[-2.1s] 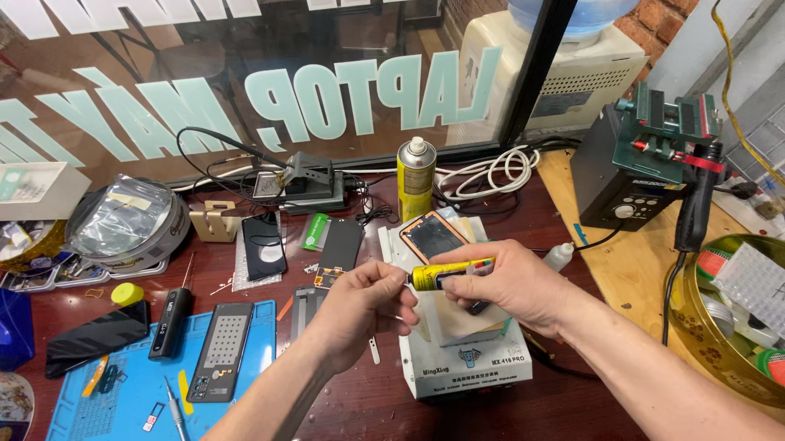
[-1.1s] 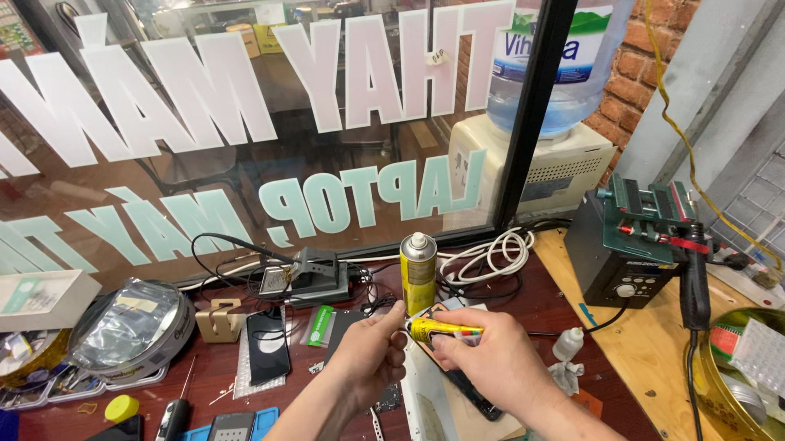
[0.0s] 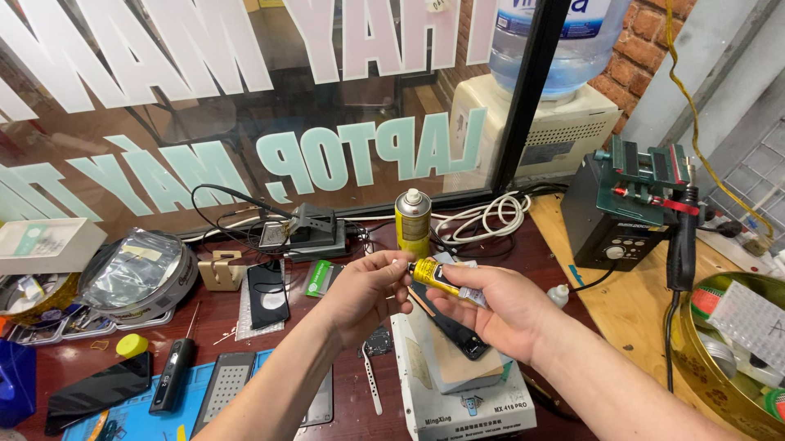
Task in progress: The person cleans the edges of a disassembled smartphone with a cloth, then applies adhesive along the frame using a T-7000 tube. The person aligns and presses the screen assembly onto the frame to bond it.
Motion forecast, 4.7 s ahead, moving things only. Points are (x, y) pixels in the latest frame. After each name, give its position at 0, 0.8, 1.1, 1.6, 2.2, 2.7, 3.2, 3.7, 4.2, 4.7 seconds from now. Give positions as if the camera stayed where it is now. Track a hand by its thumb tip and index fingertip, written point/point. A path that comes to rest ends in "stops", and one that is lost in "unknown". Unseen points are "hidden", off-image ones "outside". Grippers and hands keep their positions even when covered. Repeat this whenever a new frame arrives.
yellow T-7000 glue tube: (444, 279) (486, 279) (493, 283) (451, 294) (439, 322) (470, 321) (443, 289) (426, 273) (430, 278) (375, 264)
small white glue cap: (402, 265) (400, 349) (399, 370) hidden hidden hidden (382, 363) stops
stained gray-white cloth: (549, 323) (549, 323) (549, 323) (549, 323) (537, 329) (495, 264) (476, 303) (468, 308) (462, 312) (549, 268)
left hand: (401, 258)/(412, 261) (372, 340)/(377, 344) (392, 364)/(395, 367) (434, 258)/(449, 265) (459, 266)/(465, 291) (492, 268)/(500, 298) (459, 301)/(450, 303) (436, 297)/(436, 262) (446, 300)/(446, 301) (401, 277)/(392, 276)
right hand: (452, 268)/(437, 273) (489, 278)/(476, 267) (498, 283)/(483, 271) (456, 275)/(440, 274) (539, 336)/(545, 333) (513, 259)/(495, 260) (476, 287)/(465, 283) (462, 278)/(462, 291) (467, 288)/(466, 302) (558, 242)/(547, 246)

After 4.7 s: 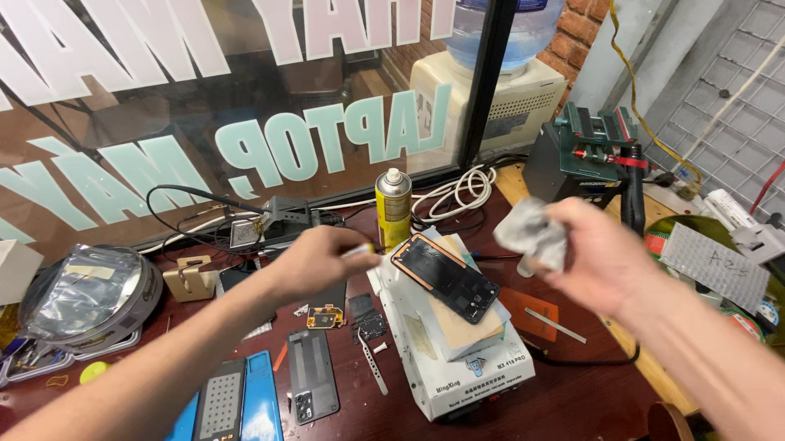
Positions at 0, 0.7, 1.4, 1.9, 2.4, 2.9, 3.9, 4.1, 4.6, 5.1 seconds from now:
yellow T-7000 glue tube: (359, 252) (392, 290) (424, 287) (429, 286) (377, 318) (391, 307) (439, 316) (436, 316) (448, 316) (434, 279)
stained gray-white cloth: (531, 234) (435, 239) (455, 301) (458, 305) (449, 294) (486, 260) (492, 269) (544, 297) (561, 288) (584, 277)
left hand: (388, 262)/(378, 262) (429, 242)/(430, 274) (444, 298)/(436, 300) (430, 303)/(437, 271) (445, 294)/(435, 299) (431, 260)/(430, 262) (490, 292)/(474, 278) (477, 275)/(465, 269) (474, 284)/(467, 263) (456, 289)/(444, 264)
right hand: (535, 209)/(525, 214) (449, 231)/(430, 229) (463, 295)/(466, 286) (455, 280)/(453, 283) (455, 281)/(458, 281) (493, 245)/(483, 252) (501, 259)/(497, 264) (542, 278)/(550, 276) (526, 262)/(524, 260) (455, 259)/(451, 264)

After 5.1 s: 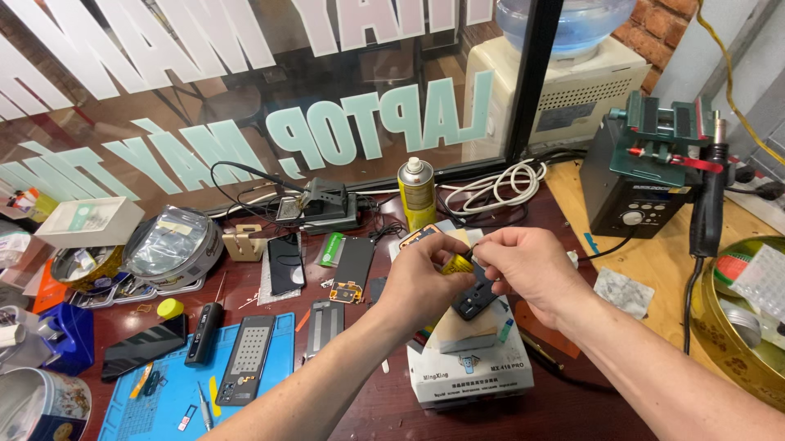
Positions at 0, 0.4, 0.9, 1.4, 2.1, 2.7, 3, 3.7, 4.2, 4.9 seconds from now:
yellow T-7000 glue tube: (451, 269) (450, 252) (456, 261) (464, 253) (431, 283) (458, 251) (455, 242) (489, 233) (496, 231) (498, 233)
left hand: (472, 282)/(465, 257) (465, 261)/(457, 239) (460, 273)/(459, 250) (467, 265)/(465, 242) (466, 249)/(473, 243) (419, 229)/(431, 234) (420, 224)/(431, 228) (420, 277)/(431, 278) (432, 278)/(441, 289) (449, 268)/(435, 269)
right hand: (477, 253)/(473, 258) (475, 232)/(480, 238) (481, 248)/(487, 257) (492, 242)/(496, 245) (609, 212)/(609, 214) (547, 233)/(519, 239) (494, 233)/(454, 233) (497, 227)/(490, 228) (502, 222)/(497, 226) (508, 229)/(499, 227)

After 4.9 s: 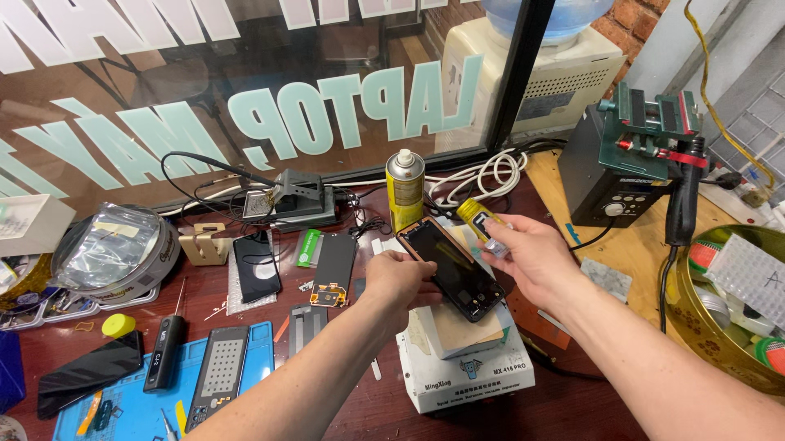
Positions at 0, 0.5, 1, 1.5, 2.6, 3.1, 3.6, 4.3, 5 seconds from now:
yellow T-7000 glue tube: (482, 225) (454, 259) (431, 289) (429, 288) (487, 228) (461, 237) (488, 224) (482, 228) (483, 230)
black phone frame with copper edges: (450, 269) (462, 296) (448, 266) (448, 267) (448, 267) (446, 267) (438, 283) (431, 280) (428, 279)
left hand: (433, 263)/(418, 264) (454, 231)/(454, 229) (440, 253)/(448, 260) (435, 252)/(444, 256) (425, 253)/(421, 247) (422, 267)/(423, 269) (422, 279)/(414, 277) (423, 269)/(415, 259) (422, 265)/(416, 261)
right hand: (492, 221)/(482, 219) (456, 259)/(451, 243) (483, 275)/(490, 286) (491, 276)/(486, 277) (499, 229)/(489, 232) (465, 240)/(464, 240) (494, 232)/(498, 217) (477, 224)/(480, 225) (478, 225)/(479, 226)

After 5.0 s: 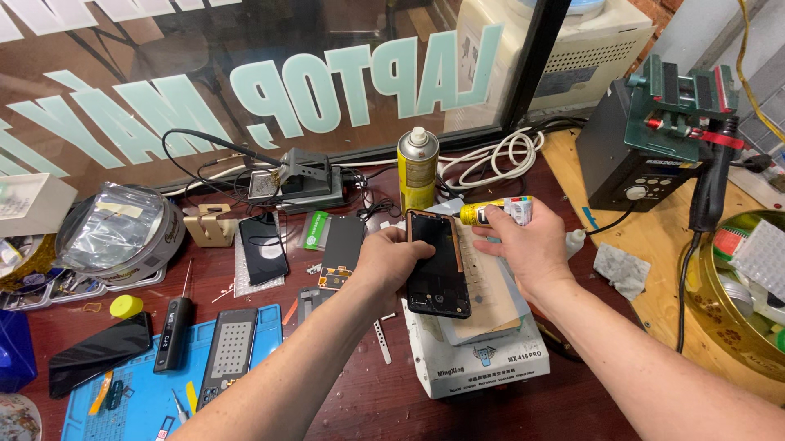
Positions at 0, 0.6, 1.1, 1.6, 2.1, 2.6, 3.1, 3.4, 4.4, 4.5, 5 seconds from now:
yellow T-7000 glue tube: (495, 213) (494, 211) (492, 213) (490, 216) (495, 213) (477, 198) (474, 201) stops
black phone frame with copper edges: (438, 263) (437, 262) (454, 263) (458, 261) (456, 255) (447, 245) stops
left hand: (431, 248)/(425, 244) (432, 247)/(424, 243) (448, 248)/(441, 245) (454, 246)/(442, 239) (449, 241)/(440, 234) (439, 230)/(430, 221) stops
right hand: (490, 208)/(491, 209) (488, 207)/(490, 210) (484, 212)/(490, 216) (481, 214)/(489, 215) (489, 210)/(494, 214) (469, 196)/(472, 196) (467, 199)/(470, 201) stops

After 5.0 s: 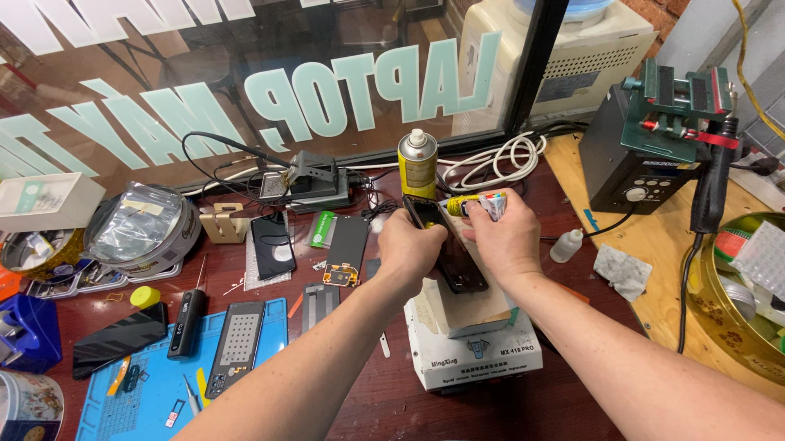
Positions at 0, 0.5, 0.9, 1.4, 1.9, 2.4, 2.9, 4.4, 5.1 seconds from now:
yellow T-7000 glue tube: (476, 206) (477, 208) (478, 211) (479, 214) (481, 215) (484, 220) (486, 224) stops
right hand: (469, 202)/(474, 205) (470, 205)/(476, 208) (471, 208)/(478, 209) (473, 213)/(478, 214) (474, 213)/(481, 216) (476, 217)/(482, 217) (479, 222)/(486, 225) stops

